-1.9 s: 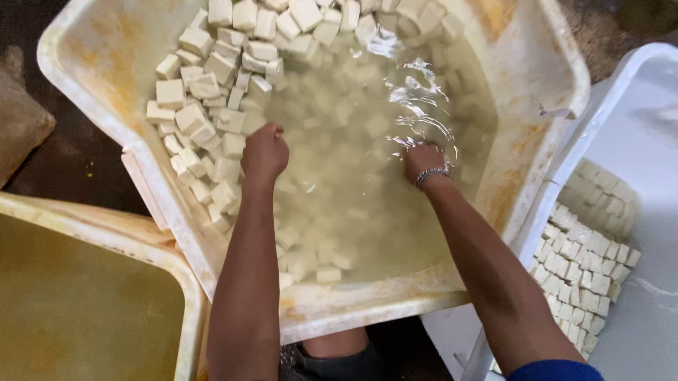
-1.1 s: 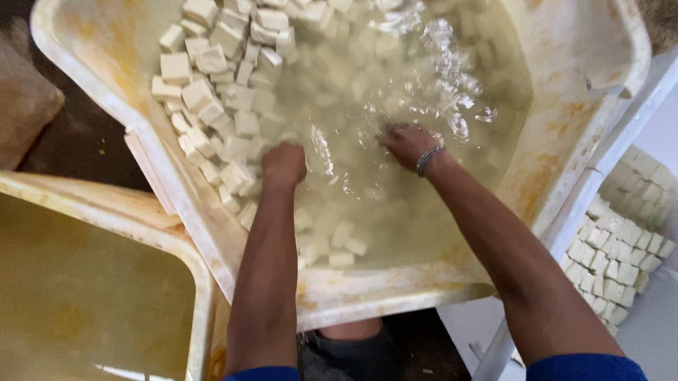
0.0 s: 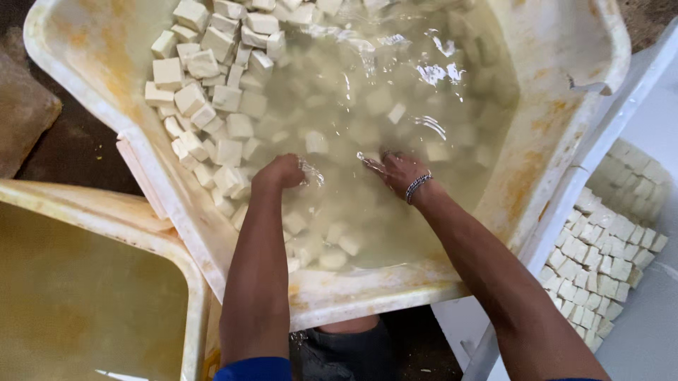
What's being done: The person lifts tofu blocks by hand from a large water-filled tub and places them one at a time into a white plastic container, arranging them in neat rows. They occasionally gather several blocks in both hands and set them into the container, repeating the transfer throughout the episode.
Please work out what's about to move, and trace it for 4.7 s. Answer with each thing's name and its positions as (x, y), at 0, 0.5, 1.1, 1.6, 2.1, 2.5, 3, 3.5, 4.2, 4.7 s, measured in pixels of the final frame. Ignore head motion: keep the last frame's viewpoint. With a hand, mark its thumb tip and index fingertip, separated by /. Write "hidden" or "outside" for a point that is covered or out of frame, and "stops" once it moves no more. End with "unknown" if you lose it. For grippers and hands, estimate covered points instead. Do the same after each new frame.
handful of white tofu blocks: hidden hidden hidden (331, 169) (365, 206) (364, 189) hidden hidden hidden (414, 164)
handful of white tofu blocks: hidden (386, 103) (390, 92) (398, 104) (398, 153) (403, 150) (413, 122) (386, 96) (408, 124) (452, 121)
left hand: (305, 179)/(297, 169) (315, 180)/(308, 167) (322, 177)/(316, 165) (338, 168)/(331, 161) (359, 211)/(361, 200) (362, 196)/(356, 181) (373, 191)/(367, 168) (392, 196)/(385, 174) (396, 189)/(389, 174) (419, 170)/(423, 153)
right hand: (383, 172)/(359, 156) (387, 129)/(392, 98) (394, 121)/(385, 92) (402, 130)/(398, 104) (411, 174)/(400, 153) (418, 172)/(394, 150) (415, 156)/(407, 118) (384, 121)/(381, 85) (384, 146)/(417, 105) (426, 137)/(461, 101)

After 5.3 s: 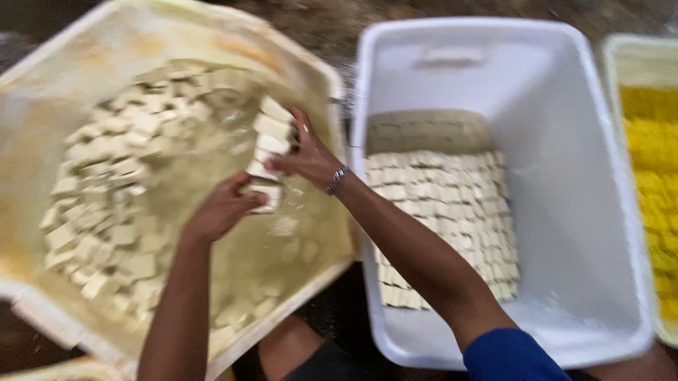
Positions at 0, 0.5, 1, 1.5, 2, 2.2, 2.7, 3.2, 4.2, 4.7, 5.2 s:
handful of white tofu blocks: (264, 190) (473, 50) (454, 71) (463, 75) (465, 63) (462, 65) (471, 69) (482, 57) (476, 56) (472, 68) (458, 104)
handful of white tofu blocks: (273, 129) (529, 87) (491, 113) (481, 125) (479, 119) (486, 116) (506, 109) stops
left hand: (267, 197)/(270, 179) (477, 48)/(465, 40) (462, 67)/(448, 65) (471, 73)/(459, 68) (474, 60)/(461, 56) (468, 59)/(457, 61) (452, 57)/(460, 67) (463, 55)/(465, 65) (457, 40)/(471, 64) (465, 34)/(439, 50) (468, 39)/(455, 51)
right hand: (269, 168)/(286, 108) (517, 96)/(543, 67) (504, 123)/(483, 107) (479, 128)/(472, 118) (475, 109)/(479, 101) (476, 100)/(482, 92) (478, 75)/(479, 53) (483, 63)/(493, 47) (472, 70)/(484, 46) (472, 78)/(473, 60) (461, 112)/(451, 109)

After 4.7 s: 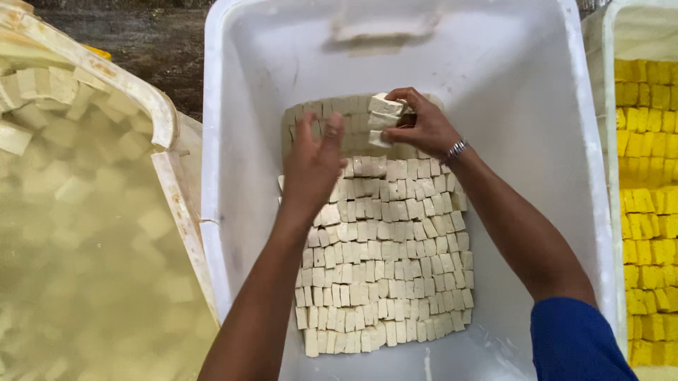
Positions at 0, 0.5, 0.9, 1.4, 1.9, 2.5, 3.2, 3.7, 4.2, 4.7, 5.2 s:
handful of white tofu blocks: (385, 119) (384, 142) (387, 142) hidden hidden hidden hidden hidden hidden hidden hidden
stack of white tofu blocks: hidden hidden hidden hidden hidden hidden hidden hidden hidden (49, 330) (69, 331)
left hand: (336, 118)/(317, 115) (344, 121)/(338, 122) (344, 118)/(342, 122) (346, 116)/(342, 120) (333, 118)/(343, 108) (4, 378)/(8, 368) (54, 362)/(60, 354) (65, 352)/(74, 342) (57, 346)/(63, 327) (39, 353)/(50, 324) (82, 346)/(86, 317)
right hand: (383, 138)/(388, 103) (387, 155)/(376, 147) (397, 136)/(397, 136) (368, 151)/(368, 142) (334, 125)/(342, 123) (111, 238)/(124, 211) (110, 245)/(117, 235) (107, 255)/(88, 236) (173, 280)/(147, 266) (145, 282)/(124, 263) (110, 294)/(80, 279)

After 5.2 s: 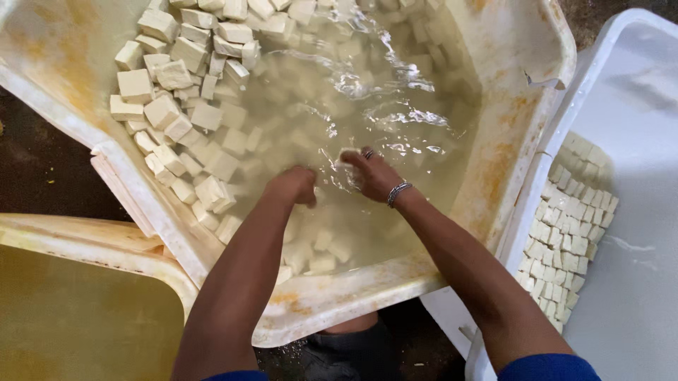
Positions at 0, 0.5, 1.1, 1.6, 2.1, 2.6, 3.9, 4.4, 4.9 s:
stack of white tofu blocks: (318, 190) (320, 198) (350, 230) (355, 247) (350, 242) (341, 204) (445, 172) (670, 129) (653, 128)
stack of white tofu blocks: hidden hidden hidden (352, 168) (387, 150) (375, 194) outside (604, 154) (546, 163)
left hand: (309, 206)/(310, 186) (314, 208)/(314, 186) (352, 236)/(341, 232) (358, 255)/(352, 233) (350, 250)/(346, 235) (339, 211)/(334, 209) (457, 157)/(453, 146) outside/(668, 103) (669, 100)/(650, 105)
right hand: (356, 180)/(344, 157) (356, 192)/(341, 171) (358, 189)/(350, 161) (359, 187)/(355, 152) (389, 175)/(389, 147) (380, 219)/(366, 192) outside (594, 162)/(622, 130) (547, 173)/(538, 154)

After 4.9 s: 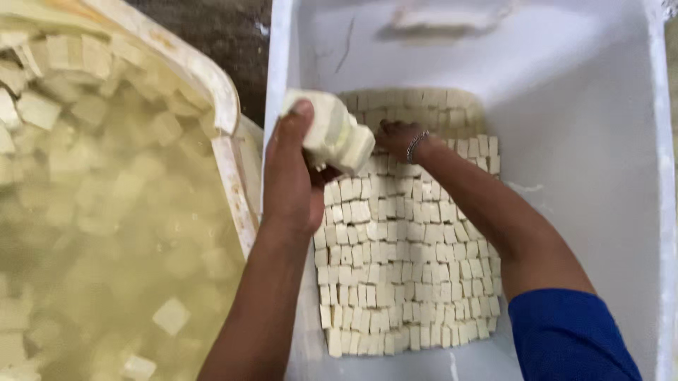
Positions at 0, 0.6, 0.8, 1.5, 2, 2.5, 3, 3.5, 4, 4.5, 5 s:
stack of white tofu blocks: (328, 131) (334, 117) (340, 118) (364, 101) (411, 89) (399, 91) (336, 129) hidden hidden hidden hidden
left hand: (297, 101)/(320, 97) (314, 90)/(329, 88) (325, 93)/(336, 92) (320, 87)/(340, 80) (339, 80)/(366, 84) (343, 67)/(339, 57) (263, 65)/(263, 47) (305, 67)/(301, 52) (257, 77)/(284, 85) (63, 200)/(90, 205) (96, 228)/(114, 229)
right hand: (387, 154)/(370, 136) (381, 92)/(382, 68) (357, 165)/(364, 96) (352, 122)/(389, 82) (392, 112)/(431, 52) (380, 118)/(409, 58) (337, 134)/(325, 128) (344, 156)/(326, 130) outside (209, 183)/(214, 171) (158, 199)/(152, 175)

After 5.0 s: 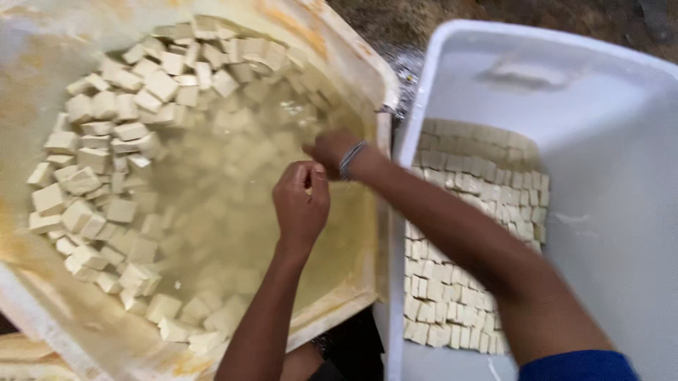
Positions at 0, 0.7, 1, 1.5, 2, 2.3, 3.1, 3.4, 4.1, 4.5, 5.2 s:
small bunch of white tofu blocks: hidden hidden hidden hidden hidden hidden hidden hidden (164, 219) (143, 221) (109, 163)
left hand: (317, 168)/(319, 172) (410, 227)/(370, 181) (412, 224)/(369, 178) (411, 226)/(371, 176) (415, 223)/(371, 172) (416, 221)/(374, 167) (50, 180)/(55, 196) outside (18, 180)/(19, 168) (15, 174)/(16, 163) outside
right hand: (315, 168)/(313, 152) (397, 163)/(400, 148) (394, 150)/(396, 137) (395, 165)/(400, 137) (400, 162)/(402, 152) (402, 147)/(400, 142) (216, 237)/(203, 230) (153, 259)/(120, 262) (164, 234)/(163, 212) (149, 231)/(133, 215) (120, 181)/(98, 155)

